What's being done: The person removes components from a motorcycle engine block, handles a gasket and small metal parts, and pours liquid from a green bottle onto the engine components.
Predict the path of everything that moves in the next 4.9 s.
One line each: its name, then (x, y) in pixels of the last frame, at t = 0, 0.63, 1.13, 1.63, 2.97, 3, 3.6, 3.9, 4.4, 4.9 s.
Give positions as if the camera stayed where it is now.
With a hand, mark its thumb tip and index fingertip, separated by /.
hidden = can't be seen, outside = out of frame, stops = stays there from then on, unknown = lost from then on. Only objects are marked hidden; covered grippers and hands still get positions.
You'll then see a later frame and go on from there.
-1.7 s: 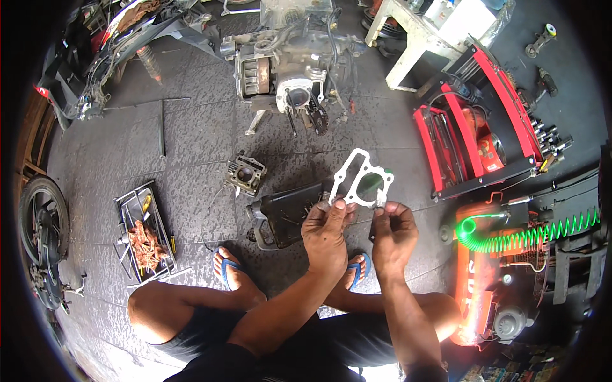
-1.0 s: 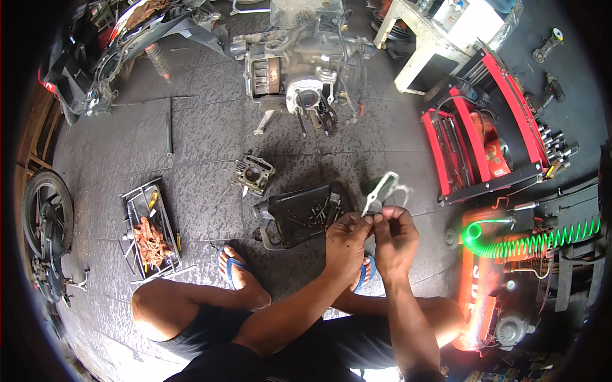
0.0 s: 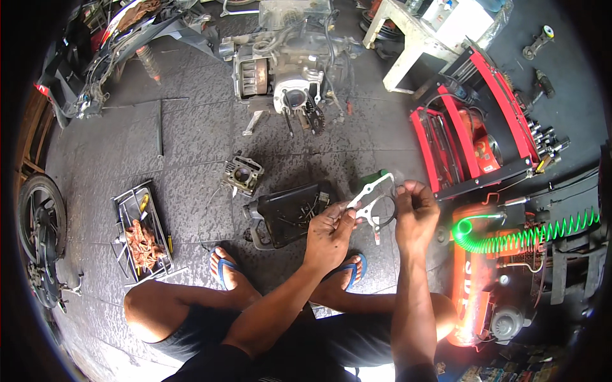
silver metal cylinder gasket: (372, 201) (361, 193) (366, 197) (370, 201) (349, 210) (351, 210) (351, 215) (351, 220) (345, 241) (342, 234)
small grey sandpaper strip: (399, 183) (370, 189) (350, 197) (352, 199) (391, 192) (393, 191) (388, 202) (393, 204) (376, 219) (364, 219)
left hand: (354, 211)/(358, 207) (351, 205)/(360, 202) (351, 205)/(362, 205) (350, 207)/(357, 205) (327, 198)/(334, 202) (326, 197)/(333, 203) (329, 193)/(333, 204) (330, 195)/(333, 205) (346, 217)/(343, 224) (338, 206)/(337, 213)
right hand: (402, 190)/(403, 188) (375, 200)/(376, 197) (363, 209)/(364, 205) (360, 212)/(363, 207) (391, 203)/(393, 197) (391, 204)/(394, 196) (375, 201)/(372, 207) (381, 204)/(377, 213) (359, 227)/(362, 233) (360, 221)/(361, 229)

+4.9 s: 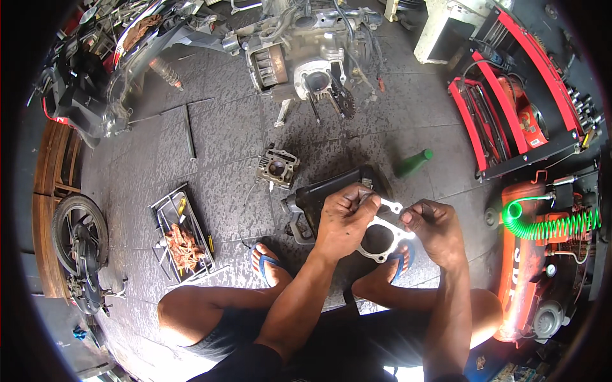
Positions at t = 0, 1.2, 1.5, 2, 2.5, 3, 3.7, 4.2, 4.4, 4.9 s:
silver metal cylinder gasket: (383, 229) (376, 212) (380, 196) (342, 194) (337, 201) (335, 200) (356, 191) (360, 189) (356, 186) (354, 186)
small grey sandpaper strip: (407, 212) (407, 200) (413, 195) (413, 213) (371, 235) stops
green plastic bottle: (413, 163) (413, 163) (413, 163) (413, 163) (413, 163) (414, 166) (353, 194) (311, 213) (314, 218) (322, 216)
left hand: (378, 197)/(377, 205) (354, 174)/(362, 191) (370, 186)/(377, 201) (339, 185)/(337, 201) (333, 189)/(333, 205) (327, 188)/(334, 196) (343, 182)/(357, 187) (348, 180)/(358, 192) (334, 179)/(351, 177) (339, 184)/(351, 179)
right hand: (403, 214)/(404, 221) (407, 197)/(405, 209) (420, 189)/(412, 202) (417, 203)/(409, 212) (428, 175)/(402, 180) (422, 158)/(403, 162) (398, 197)/(412, 178) (391, 204)/(409, 178) (389, 211)/(406, 184) (390, 214)/(411, 186)

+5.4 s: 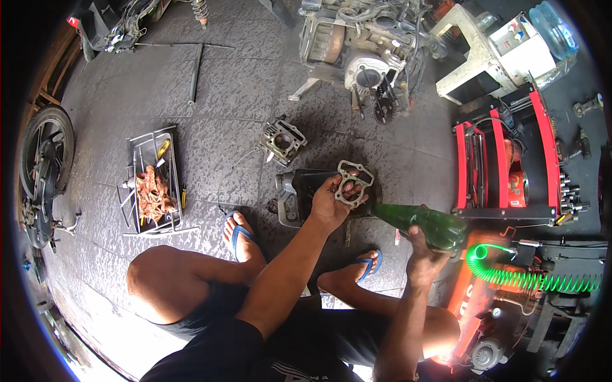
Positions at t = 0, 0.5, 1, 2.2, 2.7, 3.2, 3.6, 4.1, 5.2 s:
silver metal cylinder gasket: (353, 184) (362, 189) (368, 195) (357, 183) (356, 194) (340, 189) (346, 194) (349, 197) (352, 203)
green plastic bottle: (424, 223) (429, 217) (428, 209) (431, 226) (414, 220) (414, 234) (416, 227) (428, 228) (430, 225)
left hand: (340, 176)/(354, 174) (349, 181)/(363, 179) (362, 185)/(364, 193) (343, 171)/(347, 182) (356, 185)/(367, 187) (332, 172)/(363, 176) (341, 180)/(372, 183) (349, 184)/(373, 183) (353, 181)/(372, 193)
right hand: (412, 226)/(430, 212) (420, 221)/(438, 205) (421, 212)/(441, 199) (431, 229)/(438, 215) (406, 222)/(417, 210) (397, 239)/(422, 220) (401, 235)/(428, 215) (414, 232)/(434, 217) (423, 231)/(443, 210)

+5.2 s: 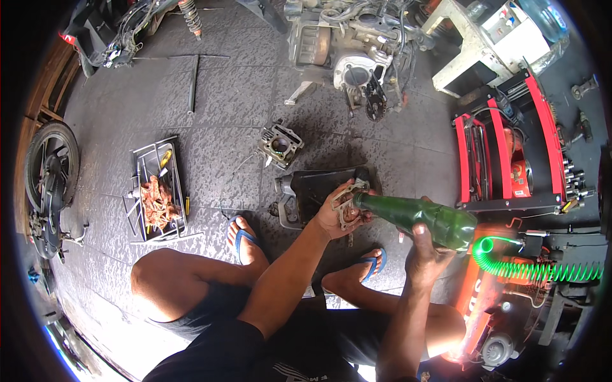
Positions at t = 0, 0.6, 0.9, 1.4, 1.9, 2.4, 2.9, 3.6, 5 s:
silver metal cylinder gasket: (350, 202) (351, 204) (352, 209) (366, 201) (356, 206) (320, 158) (288, 11) (292, 7) outside
green plastic bottle: (421, 218) (427, 220) (433, 222) (432, 218) (407, 215) (399, 210) (397, 210) (396, 211) (422, 217)
black cut-open jug tray with bolts: (320, 196) (320, 196) (320, 196) (320, 196) (320, 196) (320, 196) (320, 196) (320, 196) (351, 176)
left hand: (349, 180)/(369, 191) (355, 187)/(366, 195) (359, 189)/(367, 195) (359, 198)/(358, 196) (361, 198)/(364, 194) (313, 141)/(317, 142) outside outside (303, 178)/(287, 184)
right hand: (419, 225)/(439, 203) (427, 225)/(443, 210) (437, 226)/(448, 209) (447, 220)/(449, 211) (428, 214)/(421, 209) (420, 211)/(412, 206) (418, 209)/(408, 206) (419, 209)/(406, 205) (422, 210)/(414, 205)

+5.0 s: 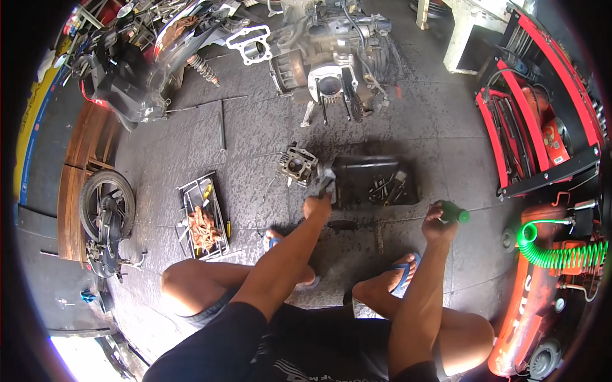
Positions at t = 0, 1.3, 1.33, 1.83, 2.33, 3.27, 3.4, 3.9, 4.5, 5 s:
small grey sandpaper strip: (380, 237) (388, 240) (387, 240) (375, 231) (333, 213) (345, 126) (337, 122) (338, 115) (331, 115) (344, 115)
green plastic bottle: (449, 213) (434, 204) stops
black cut-open jug tray with bolts: (369, 182) (380, 175) stops
metal cylinder head: (298, 165) (272, 161) (268, 161) (261, 160) stops
left hand: (330, 193)/(318, 200) (284, 168)/(252, 148) (282, 166)/(250, 147) (278, 277)/(269, 272) (298, 234)/(295, 230) (259, 185)/(259, 185) (245, 191)/(246, 192) (240, 191)/(242, 192) stops
right hand: (455, 206)/(444, 202) (385, 249)/(392, 248) (385, 250)/(392, 248) (374, 244)/(378, 241) (344, 223)/(339, 212) (339, 130)/(344, 126) (335, 125)/(340, 122) (334, 118)/(339, 116) (330, 120)/(334, 114) (341, 116)/(346, 116)

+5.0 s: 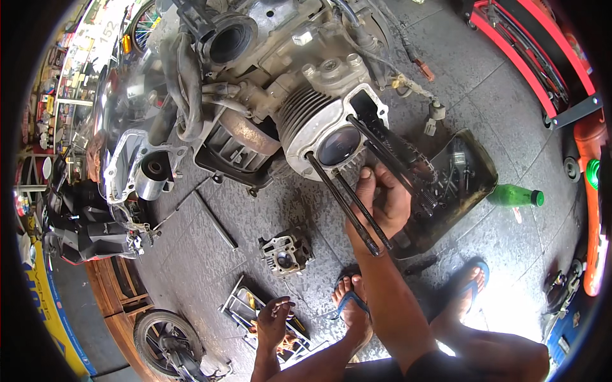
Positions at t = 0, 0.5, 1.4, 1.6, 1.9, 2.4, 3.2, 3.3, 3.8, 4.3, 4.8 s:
small grey sandpaper strip: (368, 164) (350, 172) (298, 219) (290, 219) (292, 215) (366, 181) (375, 165) (386, 161) (452, 139) (403, 110) (426, 144)
left hand: (286, 304)/(288, 299) (287, 303)/(289, 298) (292, 303)/(294, 298) (294, 303)/(296, 298) (294, 302)/(296, 297) (296, 303)/(298, 299) (298, 300)/(299, 296) (298, 298)/(298, 295) (308, 292)/(307, 290) (431, 265)/(407, 250) (385, 202)/(362, 190)
right hand: (365, 170)/(374, 167) (354, 182)/(357, 179) (319, 197)/(328, 193) (312, 195)/(321, 193) (308, 191)/(317, 192) (367, 188)/(370, 189) (377, 168)/(380, 168) (389, 161)/(395, 153) (481, 138)/(470, 126) (436, 115)/(427, 107) (436, 179)/(428, 158)

